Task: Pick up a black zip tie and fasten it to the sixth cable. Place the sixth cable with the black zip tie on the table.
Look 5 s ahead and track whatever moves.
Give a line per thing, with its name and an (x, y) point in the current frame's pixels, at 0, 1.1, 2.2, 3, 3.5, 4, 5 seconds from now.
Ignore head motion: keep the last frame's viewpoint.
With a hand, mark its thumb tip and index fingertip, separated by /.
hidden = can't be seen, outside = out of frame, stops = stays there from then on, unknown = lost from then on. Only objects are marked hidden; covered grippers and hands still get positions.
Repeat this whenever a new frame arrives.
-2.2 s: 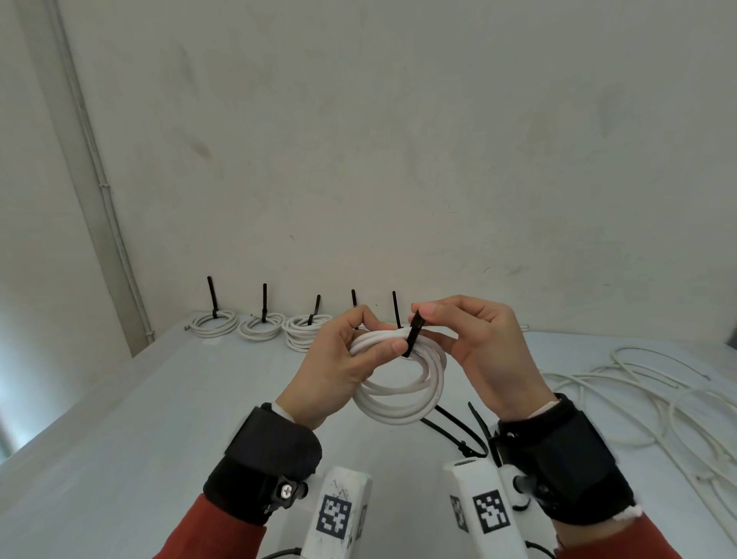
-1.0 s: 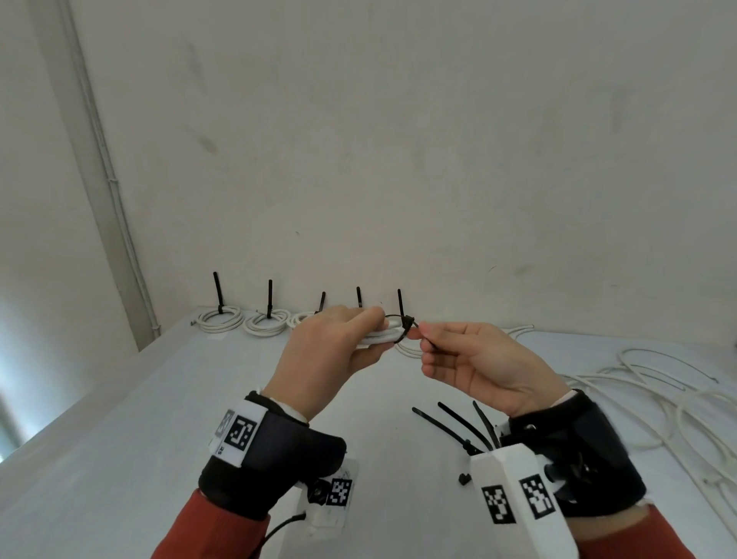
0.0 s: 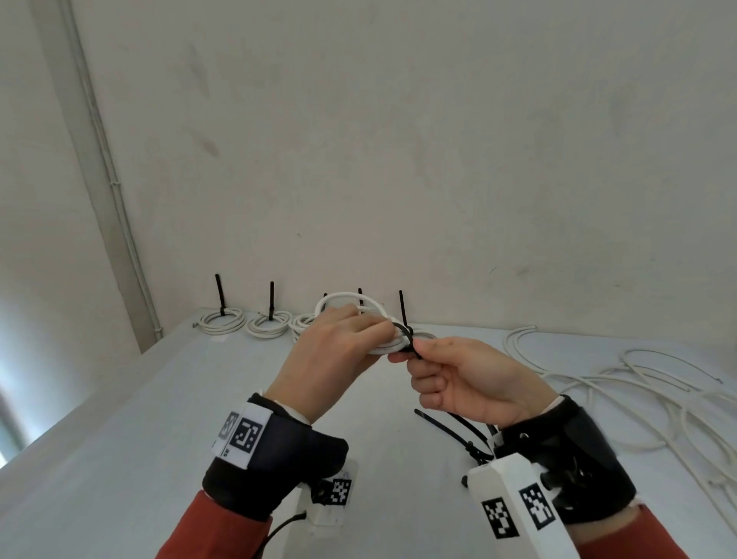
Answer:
coiled white cable: (363, 322) (360, 327) (389, 331) (384, 329) (396, 342) (392, 352) hidden
black zip tie: (410, 339) (403, 335) (386, 276) (380, 262) (403, 270) (410, 296) hidden
left hand: (383, 347)/(388, 340) (372, 332)/(366, 326) (375, 342)/(374, 323) (369, 297)/(372, 290) (375, 296)/(391, 290) (379, 316)/(386, 302) unknown
right hand: (410, 340)/(389, 357) (404, 319)/(384, 338) (402, 341)/(404, 325) (426, 322)/(401, 316) (428, 345)/(415, 335) (403, 340)/(397, 336) unknown

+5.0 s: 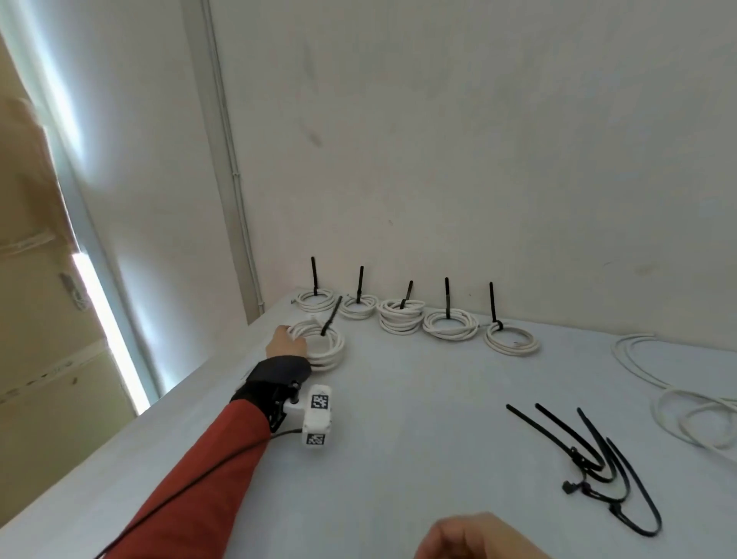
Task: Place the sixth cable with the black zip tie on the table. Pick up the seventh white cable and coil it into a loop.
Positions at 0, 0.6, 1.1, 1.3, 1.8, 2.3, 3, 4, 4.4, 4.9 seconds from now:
white cable: (691, 406) (691, 406) (691, 406) (691, 406) (691, 406) outside outside (596, 116) (538, 177) (578, 196)

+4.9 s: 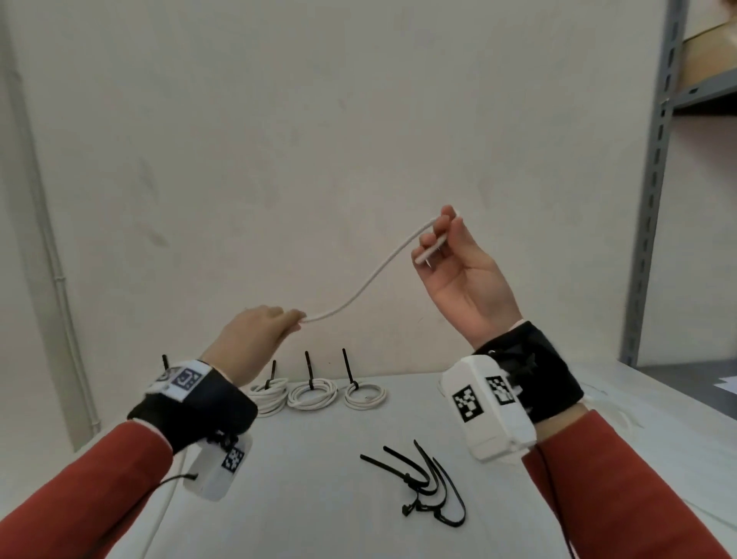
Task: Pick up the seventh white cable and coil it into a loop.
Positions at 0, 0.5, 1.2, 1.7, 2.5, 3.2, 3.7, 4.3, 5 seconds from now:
white cable: (368, 280) (359, 306) (369, 284) (405, 254) (348, 316) (332, 306) (339, 304) (424, 250) (440, 288)
left hand: (299, 329)/(299, 323) (279, 351)/(310, 345) (316, 271)/(329, 253) (313, 329)/(327, 299) (326, 322)/(323, 303) (304, 258)/(301, 302) (316, 268)/(317, 298) (299, 308)/(301, 333) (329, 372)/(347, 358)
right hand: (450, 221)/(440, 211) (353, 304)/(347, 308) (387, 262)/(383, 297) (459, 227)/(446, 224) (343, 309)/(343, 344) (341, 264)/(328, 306) (352, 266)/(337, 292) (455, 226)/(459, 242) (440, 251)/(437, 258)

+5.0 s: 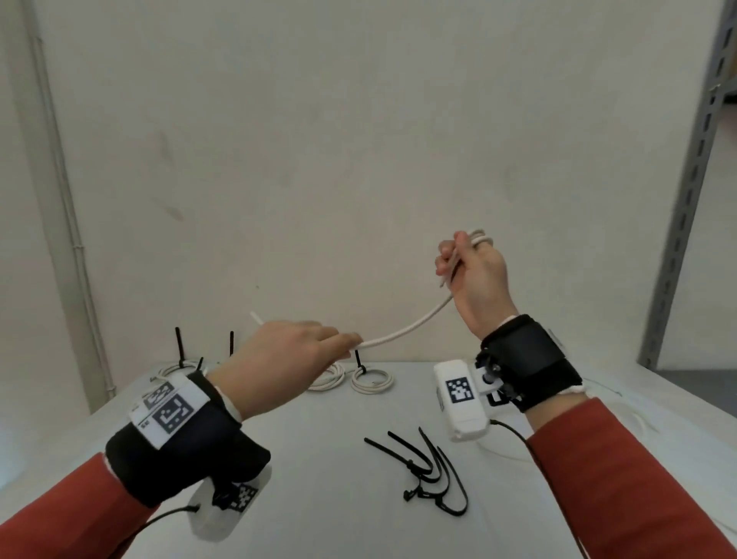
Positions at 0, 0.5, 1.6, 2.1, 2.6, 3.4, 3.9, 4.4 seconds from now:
white cable: (455, 277) (377, 318) (400, 301) (350, 314) (332, 362) (365, 390) (366, 393) (357, 377)
left hand: (337, 355)/(356, 342) (312, 291)/(316, 288) (337, 352)/(335, 351) (350, 338)/(325, 334) (355, 359)/(331, 301) (366, 336)/(364, 345) (362, 338)/(368, 337) (337, 323)/(344, 327)
right hand: (458, 237)/(455, 244) (376, 316)/(381, 346) (416, 266)/(407, 269) (332, 313)/(331, 321) (343, 293)/(333, 362) (380, 274)/(373, 309) (392, 274)/(375, 306) (361, 331)/(362, 327)

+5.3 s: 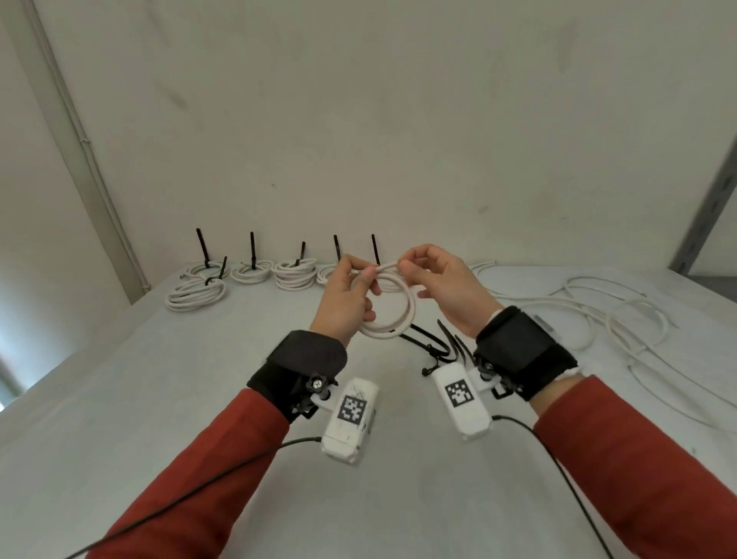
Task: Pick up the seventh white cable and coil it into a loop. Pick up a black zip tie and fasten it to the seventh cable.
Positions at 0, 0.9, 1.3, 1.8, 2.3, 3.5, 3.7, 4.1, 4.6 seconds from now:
white cable: (386, 303) (354, 291) (338, 291) (345, 292) (358, 275) (382, 279) (375, 278) (379, 285) (370, 275)
black zip tie: (421, 345) (434, 347) (437, 344) (439, 306) (369, 277) (378, 224) (372, 219) (392, 224) (376, 224)
left hand: (369, 269)/(370, 278) (336, 261)/(338, 265) (323, 260)/(323, 266) (324, 266)/(329, 263) (343, 240)/(350, 237) (390, 236)/(384, 243) (380, 236)/(375, 242) (386, 244)/(384, 250) (368, 239)/(368, 242)
right hand: (400, 265)/(402, 263) (450, 351)/(438, 350) (452, 358)/(442, 353) (445, 319)/(451, 313) (382, 284)/(388, 277) (389, 248)/(426, 232) (406, 253)/(428, 236) (393, 220)/(400, 207) (386, 234)/(386, 226)

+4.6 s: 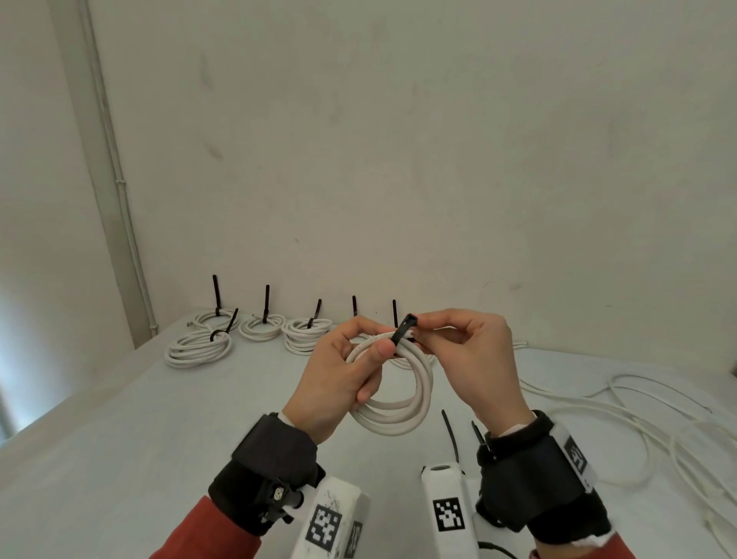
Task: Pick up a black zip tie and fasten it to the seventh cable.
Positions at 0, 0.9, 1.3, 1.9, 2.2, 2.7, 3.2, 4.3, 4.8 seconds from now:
white cable: (390, 385) (393, 385) (390, 386) (379, 397) (381, 396) (371, 380) (381, 376) (354, 354) (351, 342)
black zip tie: (404, 328) (405, 326) (407, 330) (416, 350) (420, 345) (409, 344) (420, 353) (377, 331) (382, 347)
left hand: (392, 340)/(392, 341) (390, 339)/(393, 339) (403, 337)/(394, 343) (403, 360)/(395, 358) (407, 360)/(395, 356) (399, 355)/(381, 355) (411, 372)/(388, 363) (359, 312)/(354, 314) (378, 325)/(367, 324)
right hand: (412, 327)/(414, 322) (417, 324)/(416, 312) (426, 315)/(413, 314) (426, 340)/(410, 325) (430, 333)/(412, 287) (419, 331)/(424, 276) (416, 338)/(423, 299) (385, 366)/(369, 335) (388, 336)/(361, 347)

